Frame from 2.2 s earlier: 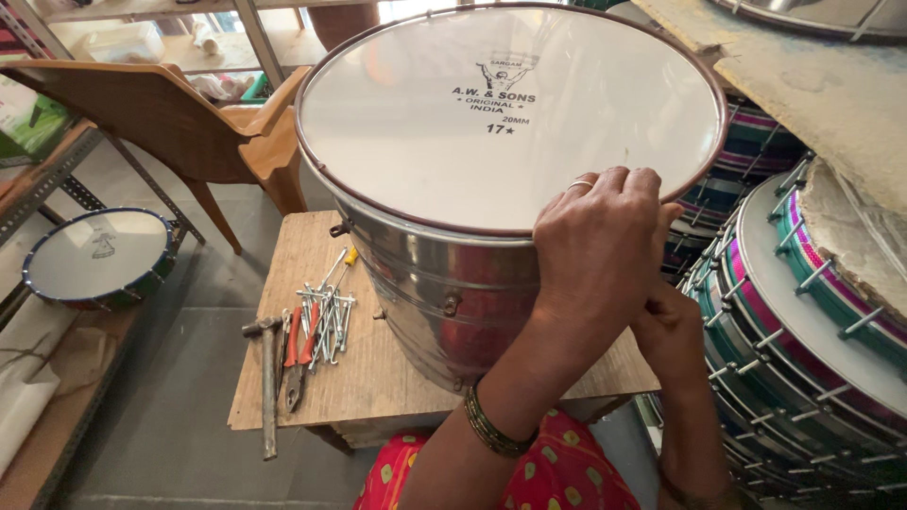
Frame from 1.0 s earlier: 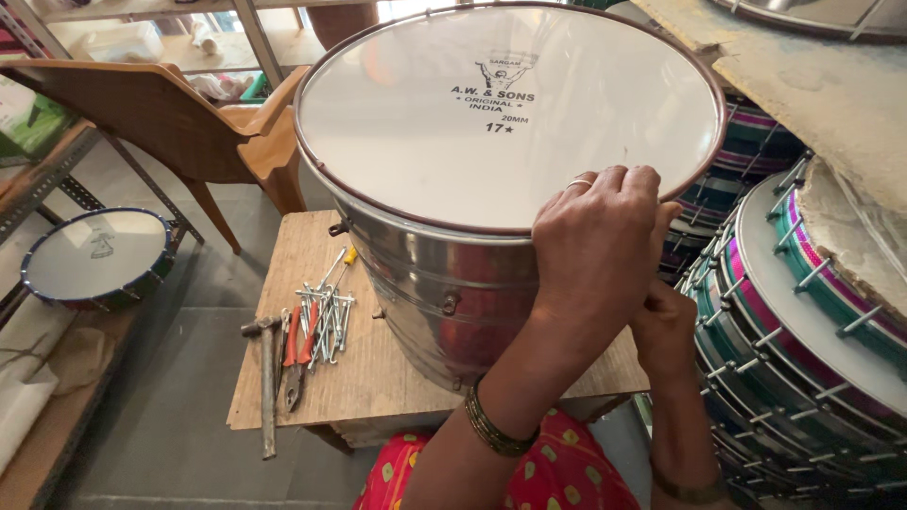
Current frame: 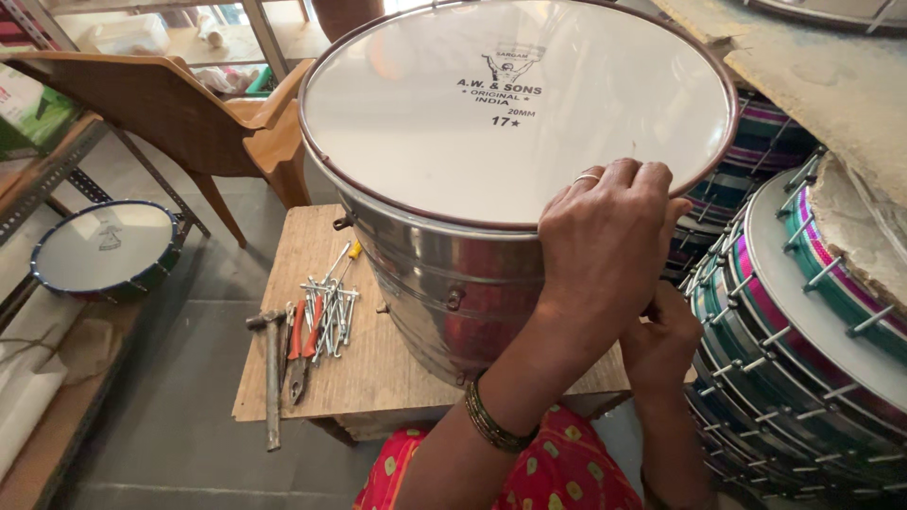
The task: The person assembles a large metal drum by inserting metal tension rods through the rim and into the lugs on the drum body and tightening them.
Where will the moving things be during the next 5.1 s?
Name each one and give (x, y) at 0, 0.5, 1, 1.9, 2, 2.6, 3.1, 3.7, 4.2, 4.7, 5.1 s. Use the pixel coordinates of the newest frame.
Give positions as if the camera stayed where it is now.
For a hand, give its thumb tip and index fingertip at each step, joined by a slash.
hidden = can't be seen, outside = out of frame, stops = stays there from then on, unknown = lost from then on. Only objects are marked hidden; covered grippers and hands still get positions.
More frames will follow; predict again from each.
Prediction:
large steel drum with white head: (510, 190) (504, 189) (504, 188) (528, 213) (526, 216) (507, 205) (498, 212) (479, 198) (522, 194) (540, 215) (527, 203)
left hand: (684, 205)/(655, 195) (682, 200)/(649, 196) (681, 203)/(646, 201) (542, 244)/(535, 211) (508, 249)/(499, 214) (385, 215)/(344, 157) (379, 217)/(327, 148) (406, 225)/(336, 168) (549, 253)/(466, 210) (535, 287)/(486, 231) (527, 248)/(520, 210)
right hand: (616, 294)/(630, 294) (624, 295)/(624, 289) (622, 297)/(630, 278) (615, 292)/(625, 293) (615, 293)/(626, 296) (613, 292)/(627, 278) (527, 348)/(616, 291) (565, 315)/(633, 253) (645, 278)/(663, 231) (775, 217)/(798, 193) (559, 257)/(565, 204)

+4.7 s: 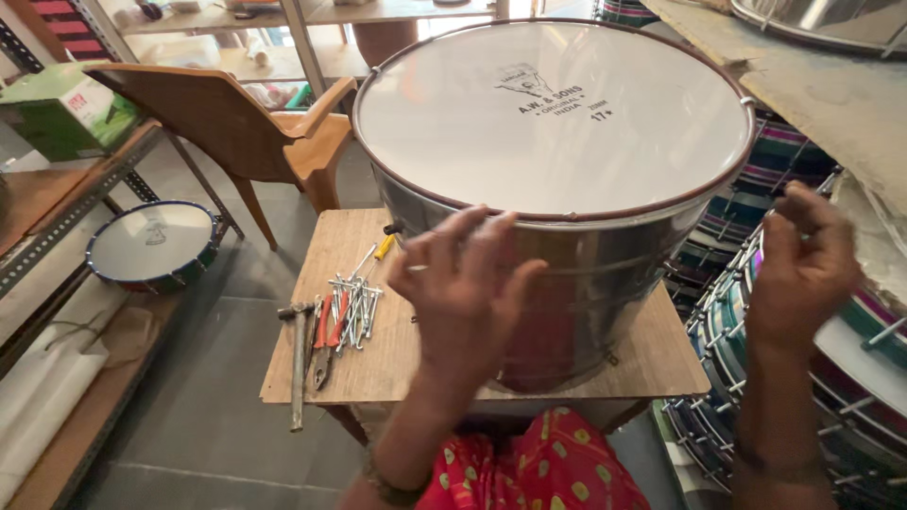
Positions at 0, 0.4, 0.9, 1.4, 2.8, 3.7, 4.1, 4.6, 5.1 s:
large steel drum with white head: (548, 198) (538, 187) (526, 173) (523, 172) (525, 180) (521, 212) (516, 193) (504, 170) (514, 172)
left hand: (543, 263)/(502, 210) (536, 226)/(532, 193) (539, 231)/(531, 209) (537, 232)/(529, 212) (542, 228)/(524, 181) (355, 346)/(347, 338) (348, 323)/(351, 318) (346, 316)/(342, 315) (351, 307)/(345, 298)
right hand: (763, 217)/(784, 195) (565, 238)/(571, 190) (567, 231)/(580, 216) (567, 231)/(573, 214) (568, 222)/(568, 196) (620, 225)/(615, 215) (621, 228)/(625, 214) (568, 236)/(582, 219) (576, 227)/(586, 211)

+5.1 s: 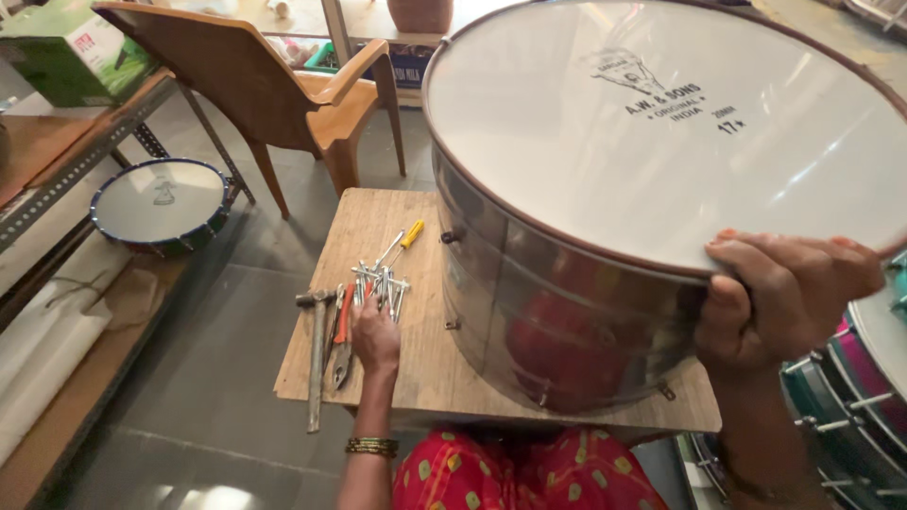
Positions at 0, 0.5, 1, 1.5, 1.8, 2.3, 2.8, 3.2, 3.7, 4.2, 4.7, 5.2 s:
large steel drum with white head: (645, 201) (739, 246) (811, 271) (811, 271) (811, 271) (723, 239) (690, 228) (667, 213) (651, 213) stops
hooked metal tension rod: hidden (520, 350) (597, 415) (659, 415) (862, 410) outside (792, 402) (681, 409) (779, 412) (831, 397) (825, 122) (666, 76)
left hand: (385, 308)/(379, 298) (527, 357)/(518, 342) (600, 415)/(579, 393) (654, 424)/(641, 405) (641, 352)/(638, 336) (670, 286)/(682, 249) (660, 271)/(696, 248) (657, 258)/(693, 239) (656, 261)/(688, 244) (660, 269)/(688, 247) (836, 170)/(833, 124) (718, 77)/(697, 69)
right hand: (720, 280)/(720, 254) (742, 287)/(747, 258) (693, 466)/(705, 428) (782, 453)/(798, 445) outside outside (868, 405)/(885, 399) (716, 414)/(718, 398) (860, 414)/(860, 414) outside/(898, 418) outside (723, 161)/(696, 171)

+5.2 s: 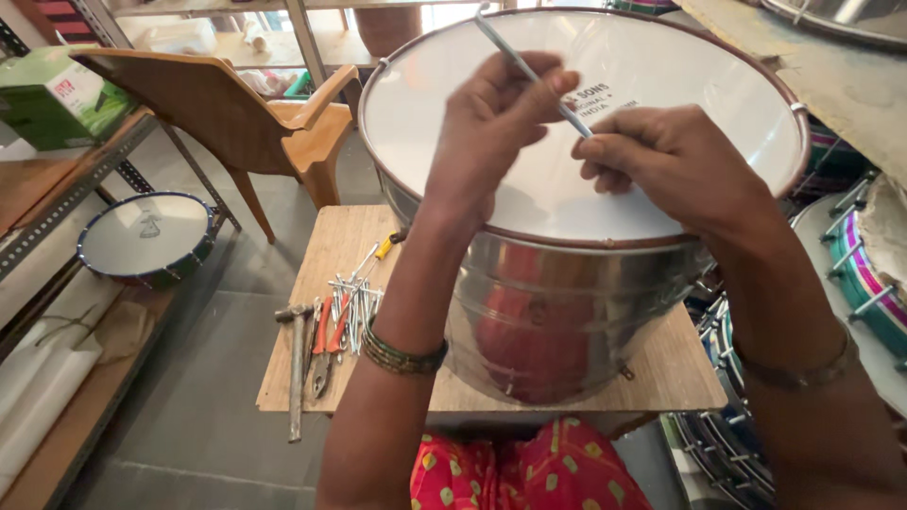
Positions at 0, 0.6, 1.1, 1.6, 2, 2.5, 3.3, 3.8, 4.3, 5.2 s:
hooked metal tension rod: (534, 78) (535, 90) (532, 83) (530, 85) (528, 81) (519, 84) (552, 97) (595, 120) (588, 274) (539, 268)
left hand: (561, 76)/(558, 70) (578, 113)/(591, 69) (575, 101)/(576, 70) (562, 96)/(557, 93) (556, 88)/(548, 96) (552, 74)/(551, 75) (555, 82)/(561, 55) (597, 123)/(600, 105) (524, 236)/(535, 209) (538, 241)/(532, 201)
right hand: (593, 145)/(580, 156) (588, 159)/(580, 172) (587, 155)/(576, 170) (583, 164)/(581, 183) (581, 164)/(578, 184) (590, 150)/(578, 169) (615, 102)/(601, 107) (604, 85)/(607, 90) (586, 261)/(583, 247) (541, 263)/(552, 260)

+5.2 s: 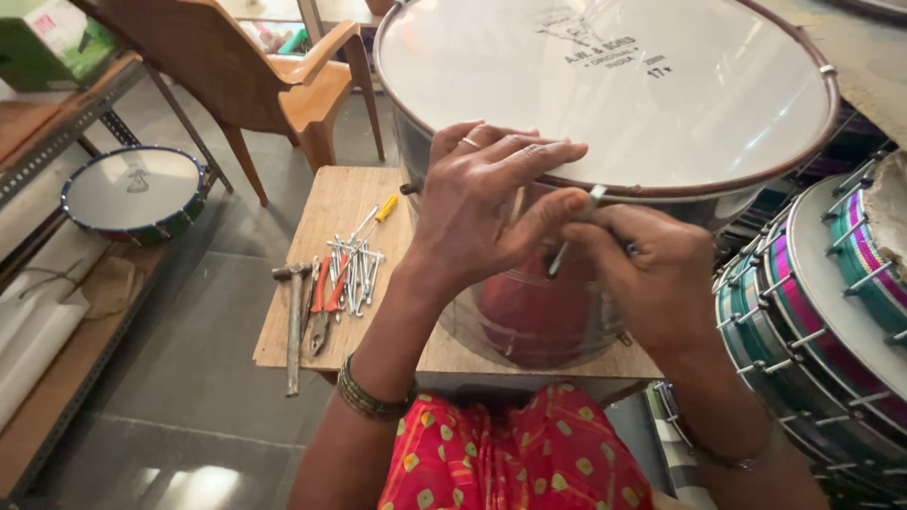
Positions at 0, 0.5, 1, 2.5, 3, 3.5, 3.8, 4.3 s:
left hand: (582, 198)/(577, 155) (599, 210)/(607, 167) (604, 202)/(600, 172) (610, 189)/(597, 163) (608, 190)/(595, 166) stops
right hand: (575, 225)/(586, 223) (574, 222)/(579, 219) (498, 356)/(508, 368) (557, 292)/(542, 292) (563, 280)/(537, 292) (558, 286)/(541, 290) (559, 284)/(540, 299) (564, 278)/(536, 296)

